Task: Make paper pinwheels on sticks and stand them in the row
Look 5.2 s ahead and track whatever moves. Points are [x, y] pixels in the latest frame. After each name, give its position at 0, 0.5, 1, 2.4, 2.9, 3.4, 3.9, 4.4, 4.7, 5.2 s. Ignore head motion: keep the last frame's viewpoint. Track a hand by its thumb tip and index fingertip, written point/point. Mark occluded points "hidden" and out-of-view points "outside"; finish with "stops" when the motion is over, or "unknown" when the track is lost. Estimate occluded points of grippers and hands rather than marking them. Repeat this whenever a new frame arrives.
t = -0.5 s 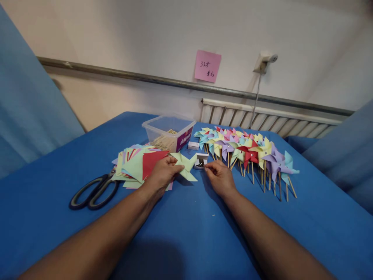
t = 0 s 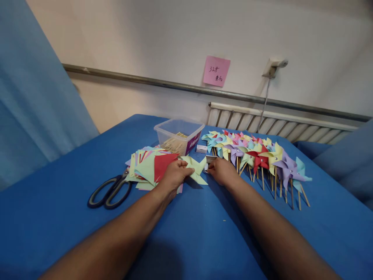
light green paper pinwheel: [196, 170] [196, 170] [196, 171] [199, 170] [199, 171] [199, 171] [199, 171] [200, 172] [203, 171] [207, 175]
left hand: [197, 170]/[190, 166] [197, 170]/[191, 167] [198, 170]/[191, 167] [199, 170]/[192, 167] [200, 170]/[192, 166] [200, 170]/[192, 166] [200, 171]/[192, 167] [201, 172]/[194, 167] [204, 171]/[196, 167] [211, 176]/[203, 171]
right hand: [209, 170]/[209, 170] [211, 167]/[211, 169] [211, 165]/[211, 169] [213, 184]/[212, 186] [215, 189]/[214, 192] [216, 190]/[213, 190] [214, 189]/[216, 190] [217, 189]/[216, 191] [213, 180]/[214, 182] [211, 178]/[212, 180]

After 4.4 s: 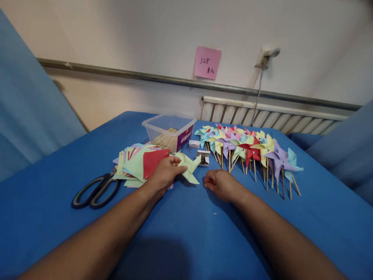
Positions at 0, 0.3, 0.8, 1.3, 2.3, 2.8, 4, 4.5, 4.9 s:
light green paper pinwheel: [189, 168] [192, 167] [196, 171] stops
left hand: [191, 168]/[184, 163] [193, 167]/[185, 163] [199, 172]/[191, 167] [199, 172]/[192, 167] [197, 172]/[192, 168] [197, 171]/[192, 169] [196, 173]/[195, 169] [196, 174]/[196, 171] [194, 175]/[196, 173]
right hand: [208, 184]/[207, 187] [203, 176]/[204, 178] [200, 174]/[201, 176] [201, 175]/[202, 177] [200, 175]/[202, 178] [201, 175]/[201, 178] [199, 175]/[212, 152] [200, 175]/[198, 172] [202, 176]/[197, 174]

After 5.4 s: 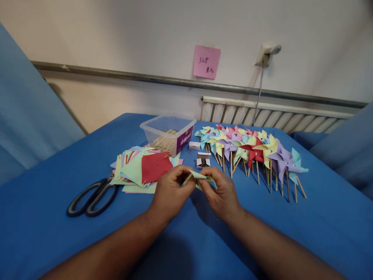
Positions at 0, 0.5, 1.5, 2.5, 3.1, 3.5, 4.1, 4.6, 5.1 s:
light green paper pinwheel: [197, 177] [197, 177] [198, 176] [198, 175] [198, 167] [192, 163] [189, 169] [196, 183] [197, 182]
left hand: [194, 180]/[195, 177] [195, 179]/[196, 178] [200, 179]/[197, 177] [199, 176]/[193, 176] [200, 178]/[201, 169] [187, 167]/[192, 168] [190, 171]/[190, 169] [196, 184]/[187, 186] [195, 188]/[191, 187]
right hand: [202, 180]/[198, 178] [201, 181]/[199, 179] [202, 180]/[202, 180] [199, 177]/[199, 175] [206, 177]/[199, 172] [200, 183]/[192, 169] [199, 196]/[186, 190] [168, 133]/[166, 132] unknown

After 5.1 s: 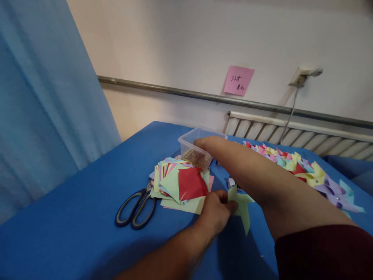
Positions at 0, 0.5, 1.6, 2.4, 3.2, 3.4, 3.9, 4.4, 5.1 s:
light green paper pinwheel: [240, 202] [240, 202] [235, 185] [239, 191] [241, 192] stops
wooden stick: hidden hidden [252, 213] [251, 217] [248, 216] stops
left hand: [237, 208]/[234, 206] [237, 204]/[231, 205] [240, 189]/[232, 187] [244, 194]/[235, 194] [242, 194]/[234, 196] [241, 195]/[233, 197] [242, 196]/[233, 197] [241, 196]/[233, 198] [243, 198]/[238, 194]

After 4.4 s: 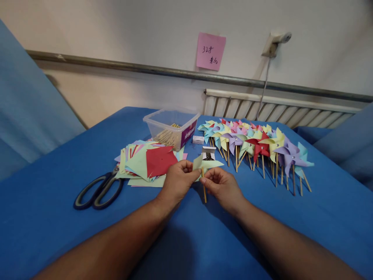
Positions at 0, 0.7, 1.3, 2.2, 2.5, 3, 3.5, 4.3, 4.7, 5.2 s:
light green paper pinwheel: [202, 166] [203, 164] [204, 164] [207, 169] [207, 169] [207, 170] [204, 167] [195, 161] [197, 152] [202, 149]
wooden stick: [204, 187] [204, 187] [203, 185] [203, 189] [202, 190] [201, 190] [202, 186] [199, 176] [202, 171] [206, 171]
left hand: [202, 170]/[195, 173] [202, 170]/[199, 168] [208, 173]/[202, 166] [211, 176]/[202, 169] [211, 176]/[204, 169] [208, 177]/[203, 169] [208, 173]/[202, 166] [201, 164]/[193, 157] [197, 156]/[196, 152] [188, 152]/[191, 153]
right hand: [199, 179]/[207, 181] [200, 178]/[207, 182] [201, 177]/[206, 181] [206, 171]/[210, 173] [206, 171]/[211, 173] [206, 172]/[211, 175] [209, 167]/[209, 166] [194, 180]/[201, 184] [200, 171]/[203, 179] [207, 169]/[204, 176]

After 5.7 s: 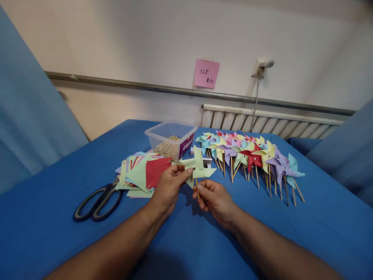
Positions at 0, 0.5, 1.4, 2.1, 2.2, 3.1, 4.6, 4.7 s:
light green paper pinwheel: [195, 168] [194, 171] [196, 173] [197, 175] stops
wooden stick: [197, 187] [187, 189] [186, 188] [189, 193] [189, 194] [194, 198] stops
small metal pin: [194, 168] [194, 171] [196, 173] [197, 175] stops
left hand: [194, 169]/[191, 168] [193, 170]/[191, 171] [197, 173]/[192, 174] [198, 175]/[197, 174] [198, 176]/[197, 173] [200, 180]/[196, 180] [198, 178]/[199, 178] [199, 179]/[200, 178]
right hand: [197, 185]/[195, 191] [206, 177]/[202, 176] unknown

